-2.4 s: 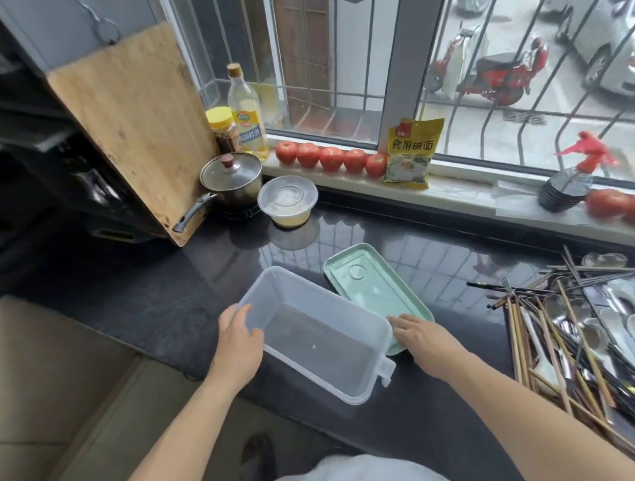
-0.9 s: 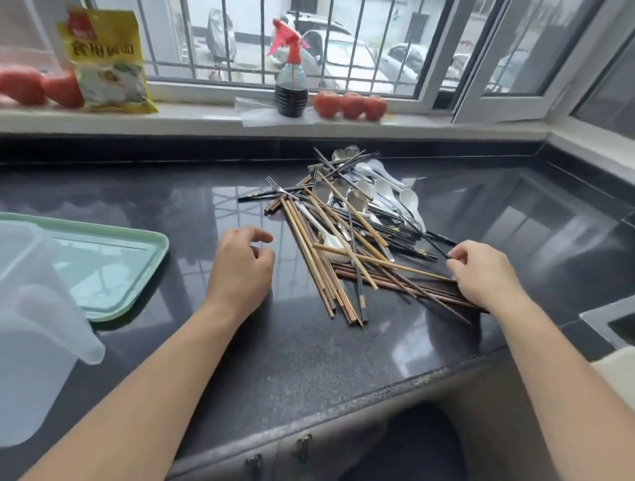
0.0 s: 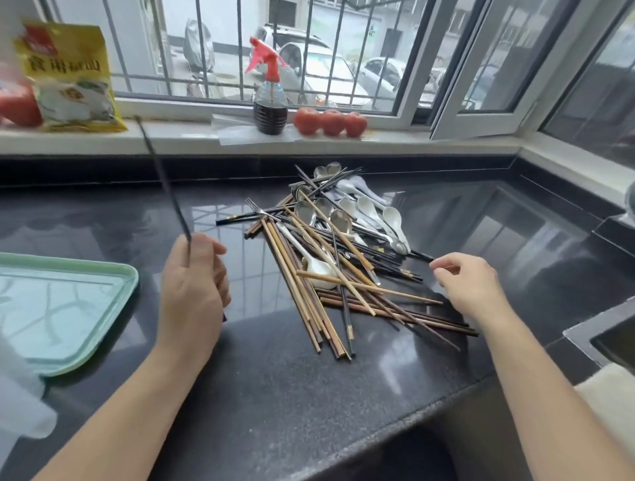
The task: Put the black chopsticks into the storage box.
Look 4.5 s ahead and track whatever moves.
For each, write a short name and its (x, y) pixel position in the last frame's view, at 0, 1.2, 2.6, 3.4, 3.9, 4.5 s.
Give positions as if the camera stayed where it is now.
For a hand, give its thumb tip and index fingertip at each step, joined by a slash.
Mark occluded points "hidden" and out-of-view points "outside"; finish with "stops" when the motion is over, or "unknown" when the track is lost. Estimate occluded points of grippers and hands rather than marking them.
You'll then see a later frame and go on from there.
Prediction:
bundle of black chopsticks: (182, 220) (248, 239) (234, 227) (226, 250) (219, 246) (219, 219)
light wooden chopstick: hidden hidden hidden (320, 247) (280, 273) (233, 304)
left hand: (200, 235)/(221, 257) (255, 263)/(266, 283) (242, 259)/(248, 276) (244, 259)/(264, 266) (237, 254)/(259, 249) (225, 251)/(233, 264)
right hand: (440, 273)/(428, 271) (462, 271)/(454, 272) (340, 308)/(351, 313) (356, 273)/(357, 273) (249, 291)/(242, 278) (376, 246)/(370, 254)

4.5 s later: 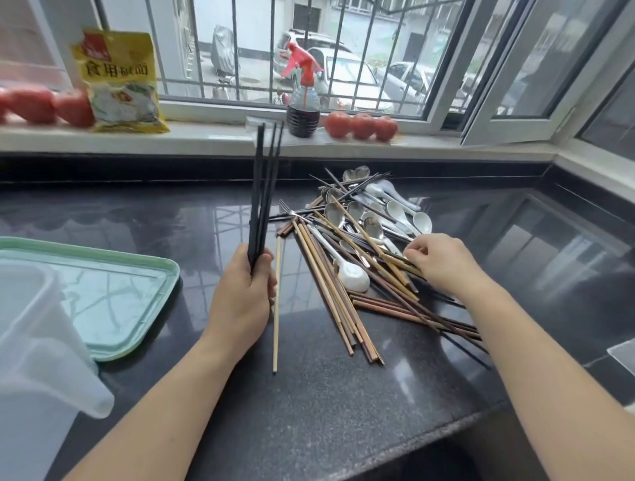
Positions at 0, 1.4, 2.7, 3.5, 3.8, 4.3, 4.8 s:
bundle of black chopsticks: (260, 218) (219, 233) (223, 227) (201, 226) (231, 223) (250, 228) (228, 221)
left hand: (264, 250)/(272, 263) (241, 234)/(254, 245) (250, 230)/(241, 259) (234, 212)/(228, 235) (252, 236)/(241, 269) (268, 244)/(254, 271) (253, 240)/(251, 260)
right hand: (408, 251)/(402, 259) (373, 257)/(368, 268) (285, 225)/(290, 194) (299, 255)/(284, 253) (401, 231)/(391, 222) (465, 249)/(457, 252) (477, 212)/(464, 211)

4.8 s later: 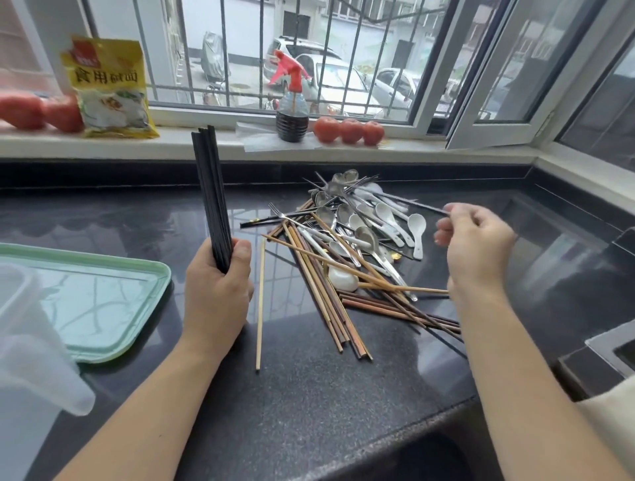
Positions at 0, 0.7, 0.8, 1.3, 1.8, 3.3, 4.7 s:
bundle of black chopsticks: (218, 223) (187, 234) (185, 219) (215, 217) (187, 216) (148, 196) (206, 210)
left hand: (243, 242)/(241, 261) (205, 226)/(215, 237) (208, 217)/(216, 226) (227, 233)/(221, 253) (211, 221)/(211, 243) (188, 213)/(187, 205) (228, 236)/(231, 241)
right hand: (458, 211)/(446, 211) (252, 287)/(247, 281) (249, 290)/(237, 283) (316, 204)/(291, 198) (296, 212)/(285, 218) (292, 232)/(259, 203) (418, 163)/(408, 174)

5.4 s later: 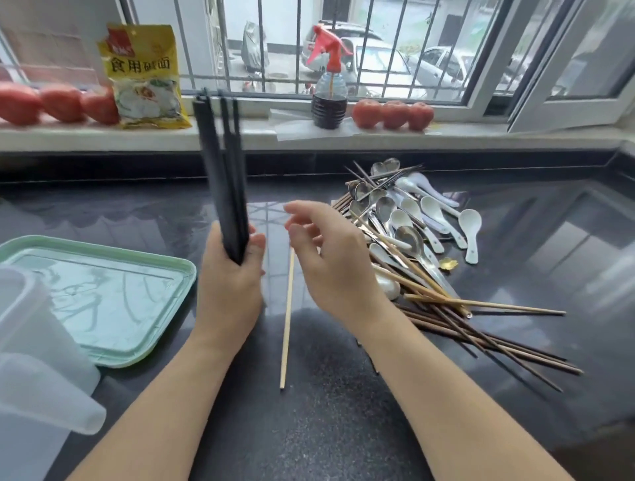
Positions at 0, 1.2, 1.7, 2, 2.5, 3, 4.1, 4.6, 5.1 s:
bundle of black chopsticks: (229, 203) (246, 209) (242, 207) (245, 207) (244, 205) (243, 207) (239, 206) stops
pile of mixed spoons and chopsticks: (419, 240) (419, 240) (422, 240) (445, 253) (451, 254) stops
left hand: (259, 231)/(256, 231) (267, 235)/(269, 240) (264, 234)/(264, 239) (266, 234)/(267, 238) (265, 234)/(265, 237) (264, 233)/(264, 236) (261, 230)/(261, 233) stops
right hand: (294, 224)/(286, 205) (400, 242)/(395, 244) (404, 238)/(401, 223) (457, 235)/(446, 240) (425, 201)/(410, 206) (392, 176)/(383, 176) (390, 214)/(398, 224) (389, 189)/(375, 181) (392, 174)/(398, 171)

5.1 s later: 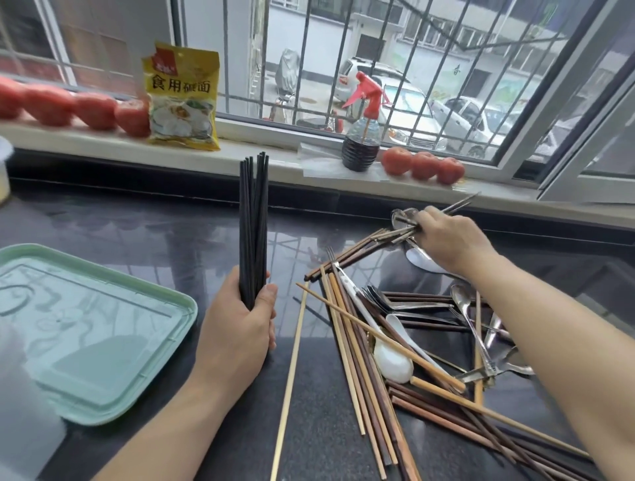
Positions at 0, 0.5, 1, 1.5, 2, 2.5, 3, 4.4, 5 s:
bundle of black chopsticks: (253, 253) (254, 254) (252, 252) (255, 249) (277, 306) (259, 322) (197, 233) (259, 264) (240, 261)
bunch of brown wooden chopsticks: (365, 372) (365, 372) (365, 372) (365, 372) (365, 372) (365, 372) (365, 372) (365, 372) (391, 339)
white ceramic soup spoon: (393, 361) (393, 361) (393, 361) (393, 361) (393, 361) (393, 361) (393, 361) (434, 317) (448, 325)
pile of mixed spoons and chopsticks: (471, 322) (471, 322) (471, 322) (471, 322) (471, 322) (471, 322) (488, 324) (551, 346) outside
left hand: (271, 281)/(270, 286) (271, 280)/(271, 285) (269, 280)/(270, 283) (270, 280)/(270, 283) (304, 319)/(313, 328) (288, 310)/(316, 321) (246, 270)/(244, 268) (279, 301)/(277, 305) (269, 297)/(266, 302)
right hand: (418, 231)/(425, 227) (449, 241)/(458, 234) (409, 245)/(395, 238) (411, 211)/(415, 203) (327, 257)/(345, 257) (315, 360)/(281, 333) (439, 314)/(416, 290) (428, 305)/(422, 281) (358, 361)/(364, 334)

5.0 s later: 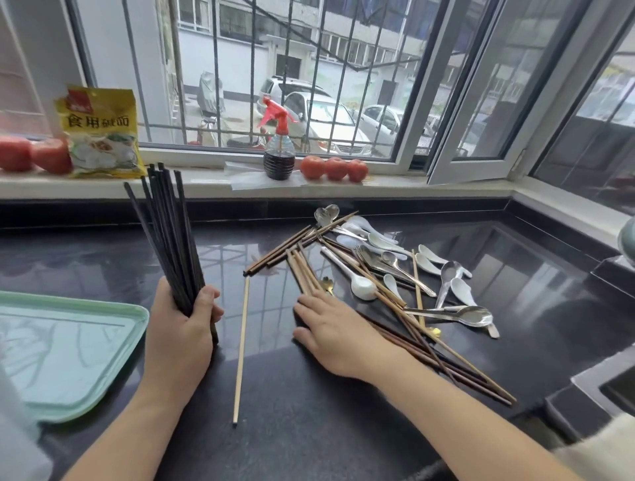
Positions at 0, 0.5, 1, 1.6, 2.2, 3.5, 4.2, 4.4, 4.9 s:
bundle of black chopsticks: (181, 260) (183, 253) (233, 266) (236, 266) (187, 311) hidden hidden hidden hidden
light wooden chopstick: (241, 349) (296, 285) hidden hidden hidden hidden hidden hidden hidden
bunch of brown wooden chopsticks: (322, 307) (335, 288) (345, 303) (345, 303) (345, 303) hidden hidden hidden hidden
left hand: (210, 286)/(208, 288) (211, 283)/(206, 285) (261, 312)/(252, 288) (243, 323)/(249, 322) outside outside unknown
right hand: (295, 326)/(301, 308) (298, 316)/(297, 314) (183, 267)/(198, 243) (198, 268)/(216, 285) (154, 309)/(183, 330) unknown

